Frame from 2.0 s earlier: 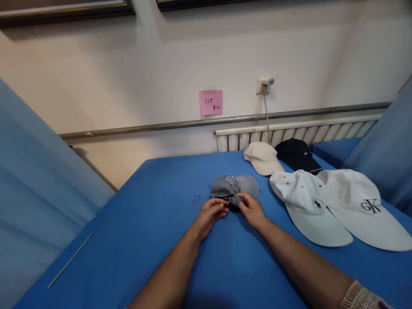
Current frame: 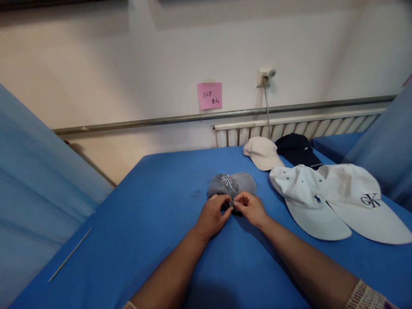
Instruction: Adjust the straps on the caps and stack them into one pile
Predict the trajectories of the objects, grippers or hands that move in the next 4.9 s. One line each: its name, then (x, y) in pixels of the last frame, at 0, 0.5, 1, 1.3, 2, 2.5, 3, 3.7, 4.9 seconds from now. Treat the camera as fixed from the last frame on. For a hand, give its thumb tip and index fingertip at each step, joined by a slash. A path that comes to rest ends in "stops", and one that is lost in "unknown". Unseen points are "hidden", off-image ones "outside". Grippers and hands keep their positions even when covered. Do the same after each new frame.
gray denim cap: (230, 186) (230, 186) (231, 186) (231, 186) (231, 185) (231, 186) (231, 186) (230, 187) (226, 197)
left hand: (233, 210)/(234, 200) (232, 209)/(233, 200) (230, 205)/(230, 196) (228, 206)/(231, 197) (227, 208)/(234, 201) (227, 209)/(233, 204) (225, 206)/(227, 207) (221, 205)/(221, 205) (214, 194)/(207, 184)

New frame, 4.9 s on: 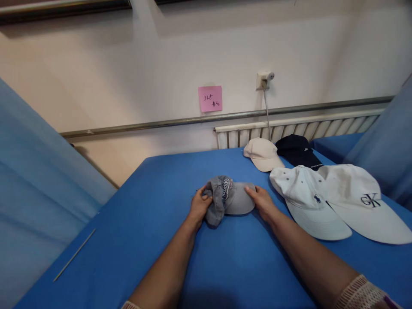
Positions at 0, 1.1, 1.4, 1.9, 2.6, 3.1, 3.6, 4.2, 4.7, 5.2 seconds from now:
gray denim cap: (227, 197) (191, 182) (183, 190) stops
pale blue polo cap: (307, 197) (307, 197) (307, 197) (310, 197) (257, 197) (261, 197) stops
left hand: (215, 195)/(208, 185) (177, 187)/(173, 179) (163, 197)/(164, 192) (205, 195)/(205, 189) (219, 203)/(217, 185) (225, 198)/(224, 200) (240, 222)/(239, 217) (231, 220)/(232, 215) (233, 211)/(228, 212) (227, 219)/(227, 212)

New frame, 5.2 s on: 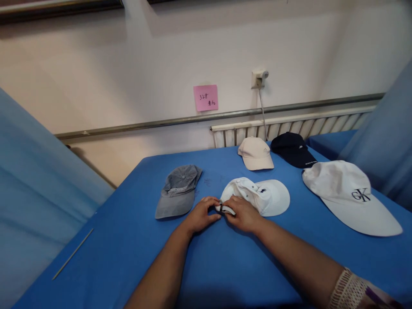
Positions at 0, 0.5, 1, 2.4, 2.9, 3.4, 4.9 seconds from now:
pale blue polo cap: (254, 196) (254, 196) (255, 195) (255, 195) (254, 196) (255, 196) (240, 181)
left hand: (222, 217)/(222, 209) (218, 208)/(221, 208) (223, 208)/(226, 206) (217, 205)/(220, 207) (224, 207)/(226, 207) (226, 209)/(227, 211) (208, 192)/(207, 187)
right hand: (227, 215)/(222, 208) (229, 216)/(225, 212) (225, 213)/(222, 205) (226, 211)/(227, 211) (225, 210)/(229, 203) (224, 213)/(222, 206) (269, 170)/(263, 167)

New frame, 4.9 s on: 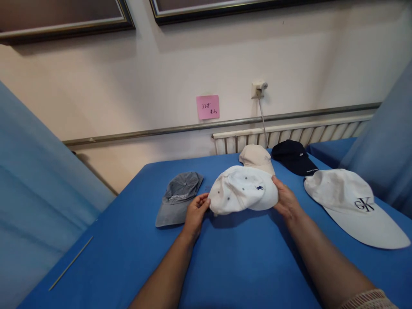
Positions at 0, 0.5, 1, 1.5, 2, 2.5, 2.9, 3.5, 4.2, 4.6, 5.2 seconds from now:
pale blue polo cap: (242, 189) (233, 185) (234, 191) (237, 191) (182, 186) (180, 193) stops
beige cap: (256, 158) (256, 158) (256, 158) (256, 158) (256, 158) (256, 158) (256, 158) (262, 161) (246, 198) (247, 195) (248, 191)
left hand: (210, 200)/(209, 194) (220, 204)/(220, 198) (215, 204)/(216, 198) (211, 203)/(210, 197) (165, 204)/(162, 203) (160, 213)/(158, 211) (206, 205)/(206, 198) (231, 204)/(228, 197) (223, 202)/(218, 194) (222, 202)/(219, 197) (242, 216)/(243, 209)
right hand: (271, 178)/(264, 175) (240, 201)/(239, 191) (259, 184)/(257, 180) (279, 181)/(277, 173) (255, 192)/(255, 188) (256, 191)/(257, 188) (263, 179)/(265, 174) (277, 177)/(282, 175) (276, 178)/(277, 173) (243, 218)/(233, 215) (244, 208)/(236, 206)

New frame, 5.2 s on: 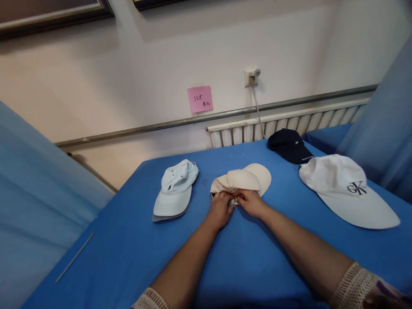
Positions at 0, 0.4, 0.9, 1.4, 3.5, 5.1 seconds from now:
beige cap: (241, 182) (241, 181) (241, 181) (241, 181) (233, 192) (194, 155)
left hand: (235, 207)/(237, 201) (233, 209)/(232, 206) (233, 205)/(229, 207) (234, 212)/(234, 211) (216, 199)/(212, 193) (189, 182)/(188, 180)

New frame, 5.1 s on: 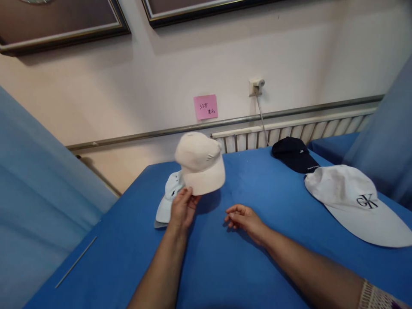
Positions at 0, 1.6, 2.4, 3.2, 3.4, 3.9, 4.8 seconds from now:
beige cap: (200, 161) (178, 186) stops
white CK cap: hidden (356, 192) (244, 200) (247, 188) (247, 188) (249, 188) (242, 193)
left hand: (194, 188)/(193, 185) (229, 224)/(233, 223) (221, 195)/(223, 193) (232, 209)/(232, 209) (231, 205)/(230, 207) (233, 208)/(231, 197) (230, 209)/(225, 195)
right hand: (229, 214)/(228, 213) (389, 223)/(396, 212) (248, 200)/(240, 197) (236, 215)/(228, 209) (235, 215)/(229, 203) (235, 215)/(229, 203) (267, 182)/(267, 185)

